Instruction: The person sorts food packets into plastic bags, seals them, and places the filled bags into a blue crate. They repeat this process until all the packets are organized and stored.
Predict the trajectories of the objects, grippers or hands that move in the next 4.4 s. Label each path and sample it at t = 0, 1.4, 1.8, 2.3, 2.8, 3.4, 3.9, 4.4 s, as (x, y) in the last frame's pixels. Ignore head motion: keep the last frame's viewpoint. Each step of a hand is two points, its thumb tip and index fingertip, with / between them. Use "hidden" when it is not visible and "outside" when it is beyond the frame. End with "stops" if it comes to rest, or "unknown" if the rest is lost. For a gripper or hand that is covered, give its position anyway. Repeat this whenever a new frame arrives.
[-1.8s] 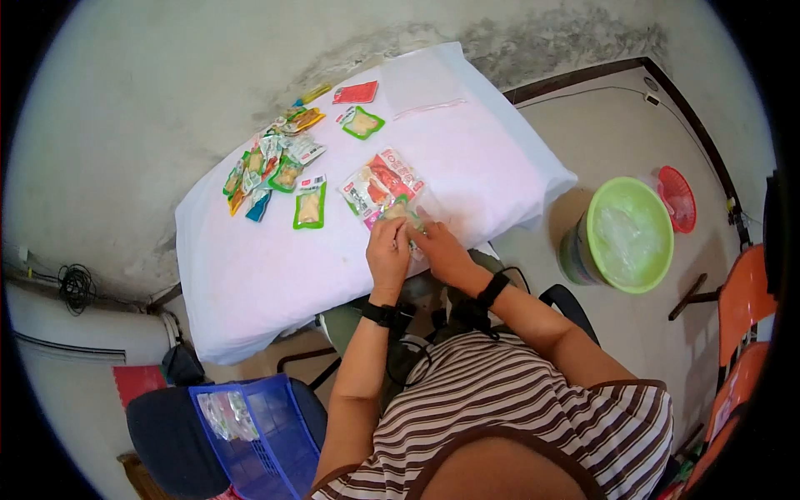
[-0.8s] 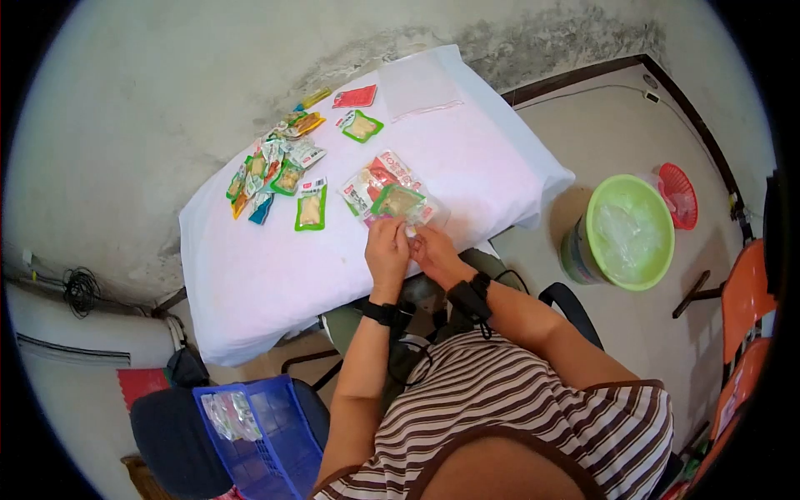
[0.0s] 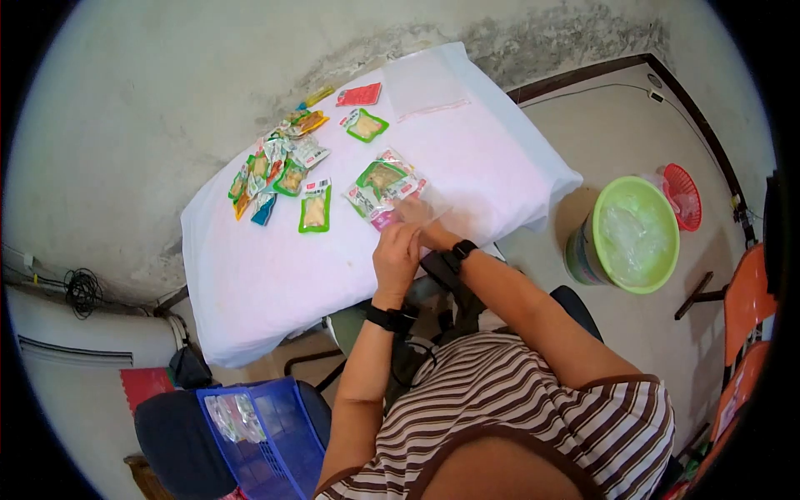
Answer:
clear zip bag: (396, 197) (374, 188) (385, 201) (386, 204) (389, 206) (390, 212) (407, 207) (384, 187)
green-edged snack packet: (381, 181) (371, 220) (383, 235) (383, 238) (384, 238) (384, 240) (392, 235) (378, 221)
left hand: (416, 229)/(415, 221) (305, 181)/(306, 178) (320, 195)/(319, 192) (323, 197)/(321, 196) (324, 197)/(321, 197) (346, 186)/(328, 169) (407, 161)/(401, 159) (318, 169)/(317, 167)
right hand: (393, 212)/(392, 206) (407, 124)/(406, 123) (419, 137)/(417, 134) (426, 142)/(425, 140) (426, 145)/(426, 145) (423, 151)/(426, 150) (419, 157)/(417, 155) (402, 123)/(402, 121)

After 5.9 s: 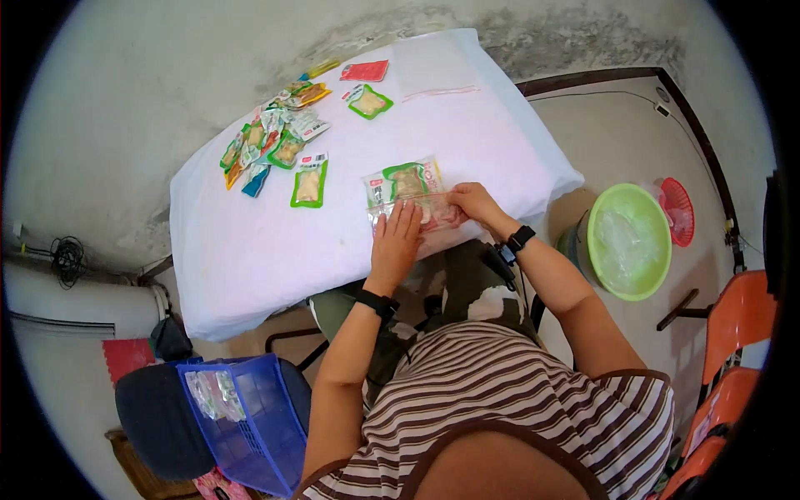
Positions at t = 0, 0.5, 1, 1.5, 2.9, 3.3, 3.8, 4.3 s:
clear zip bag: (411, 197) (408, 190) (196, 367) (205, 451) (249, 399) (246, 406) stops
green-edged snack packet: (406, 184) (403, 178) (207, 379) (217, 461) (256, 409) (253, 410) (249, 411) (246, 416)
left hand: (419, 231)/(420, 205) (394, 208)/(395, 185) (203, 397)/(200, 390) (203, 465)/(205, 464) (246, 405)/(245, 398) (247, 407)/(249, 400) (235, 403)/(233, 395) (230, 389)/(230, 382)
right hand: (448, 194)/(447, 201) (450, 173)/(440, 170) (306, 262)/(299, 253) (210, 390)/(189, 397) (192, 385)/(191, 383) (241, 395)/(239, 387) (236, 375)/(239, 372) (237, 381)/(235, 378)

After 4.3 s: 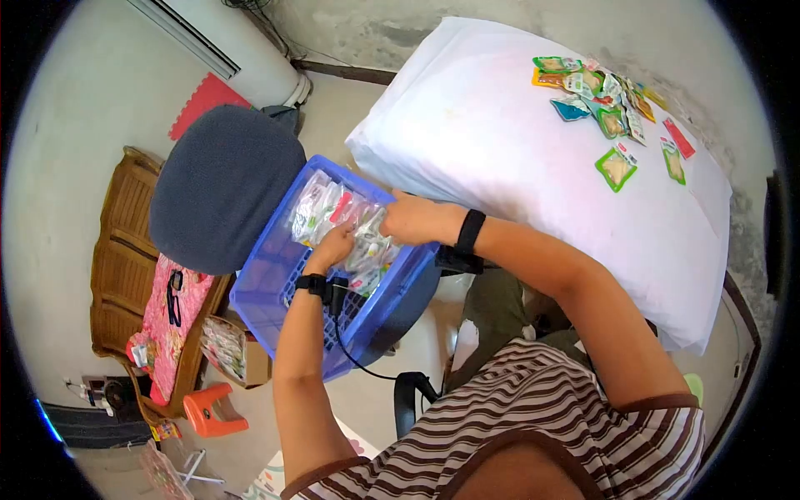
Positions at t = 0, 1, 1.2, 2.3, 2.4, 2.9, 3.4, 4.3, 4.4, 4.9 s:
clear zip bag: (712, 194) (712, 194) (712, 194) (712, 189) (711, 189) (716, 190) (704, 220) (661, 236) (665, 234) (679, 208)
left hand: (351, 230)/(354, 222) (532, 142)/(529, 136) (622, 212)/(621, 213) (633, 235)/(635, 230) (633, 236)/(636, 230) (633, 235)/(636, 231) (676, 258)/(688, 249) (644, 289)/(651, 278) (646, 286)/(654, 277) (662, 244)/(670, 233)
right hand: (399, 239)/(400, 233) (686, 264)/(686, 261) (712, 236)/(713, 233) (711, 214)/(710, 216) (710, 214)/(709, 215) (726, 211)/(726, 211) (691, 248)/(693, 246) (670, 269)/(674, 262) (677, 262)/(680, 256) (676, 243)/(681, 225)

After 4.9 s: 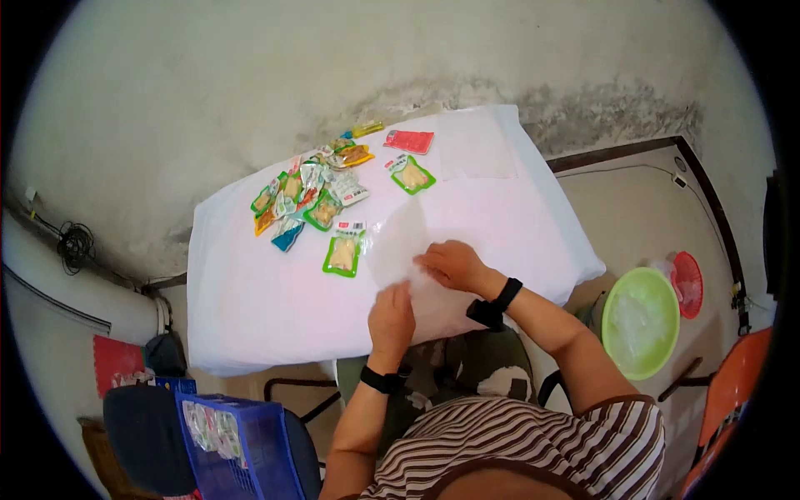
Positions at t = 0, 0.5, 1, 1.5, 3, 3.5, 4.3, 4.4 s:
clear zip bag: (400, 245) (407, 263) (406, 258) (409, 261) (408, 256) (417, 262) (424, 250) (424, 248)
red snack packet: (409, 141) (409, 141) (436, 144) (473, 271) (441, 271) (436, 282) (454, 243) (455, 237)
left hand: (406, 294)/(403, 280) (413, 309)/(414, 296) (411, 306)/(413, 294) (416, 307)/(418, 297) (432, 311)/(435, 294) (441, 337)/(446, 322) (451, 286)/(454, 261) (453, 277)/(455, 252)
right hand: (430, 270)/(418, 255) (421, 152)/(425, 146) (445, 153)/(438, 141) (512, 271)/(522, 260) (464, 285)/(472, 269) (463, 300)/(467, 295) stops

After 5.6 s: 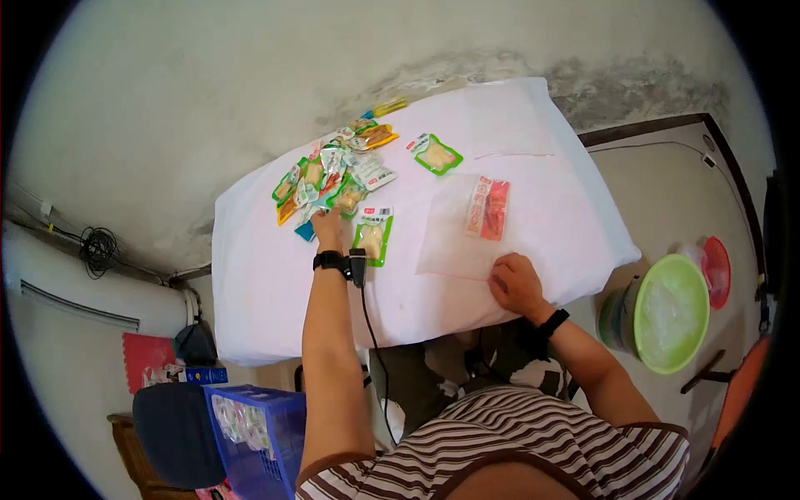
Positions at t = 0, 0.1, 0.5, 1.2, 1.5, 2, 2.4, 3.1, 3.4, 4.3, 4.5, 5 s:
clear zip bag: (462, 227) (462, 227) (462, 227) (462, 227) (462, 227) (476, 222) (477, 224) (485, 223) (484, 220) (492, 230) stops
green-edged snack packet: (349, 195) (350, 193) (334, 216) (376, 291) (469, 323) (514, 320) (489, 267) (480, 220) (470, 207) stops
bunch of colourful snack packets: (306, 181) (306, 181) (306, 181) hidden hidden hidden hidden hidden hidden (307, 181) (311, 179) (326, 225)
left hand: (336, 202)/(330, 208) (344, 200)/(337, 206) (325, 229)/(325, 227) (352, 282)/(356, 277) (442, 301)/(444, 292) (478, 290)/(475, 281) (482, 283)/(484, 280) (488, 284)/(490, 280) (488, 280)/(489, 276) (309, 180)/(286, 172) (312, 162)/(291, 153) (327, 214)/(321, 202)
right hand: (495, 278)/(497, 273) (495, 278)/(497, 273) (499, 274)/(501, 270) (532, 277)/(536, 266) (487, 331)/(481, 315) (529, 324)/(520, 314) (504, 281)/(496, 276) (494, 256)/(490, 234) (491, 233)/(482, 219) (495, 298)/(495, 284) stops

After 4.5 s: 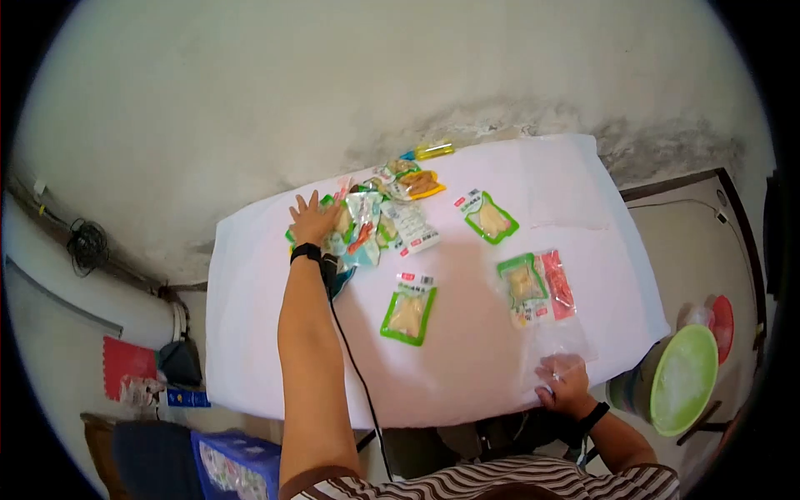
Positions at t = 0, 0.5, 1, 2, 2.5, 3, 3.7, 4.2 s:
clear zip bag: (541, 304) (541, 304) (541, 304) (541, 304) (541, 304) (539, 310) (552, 317) (545, 314)
clear packet of dark meat: (362, 187) (362, 187) (367, 191) (443, 260) (587, 445) (592, 415) (571, 382) (532, 340)
bunch of colourful snack packets: (338, 225) (354, 288) (359, 299) stops
left hand: (340, 204)/(315, 189) (357, 274)/(348, 256) (371, 204)/(364, 194) (398, 294)/(400, 274) (558, 416)/(574, 396) (544, 384)/(543, 374) (555, 382)/(561, 375) (546, 388)/(557, 377)
right hand: (537, 387)/(540, 370) (539, 389)/(541, 371) (541, 389)/(544, 377) (553, 395)/(557, 386) (615, 419)/(605, 406) (610, 408)/(602, 399) (589, 383)/(582, 370) (551, 344)/(541, 331)

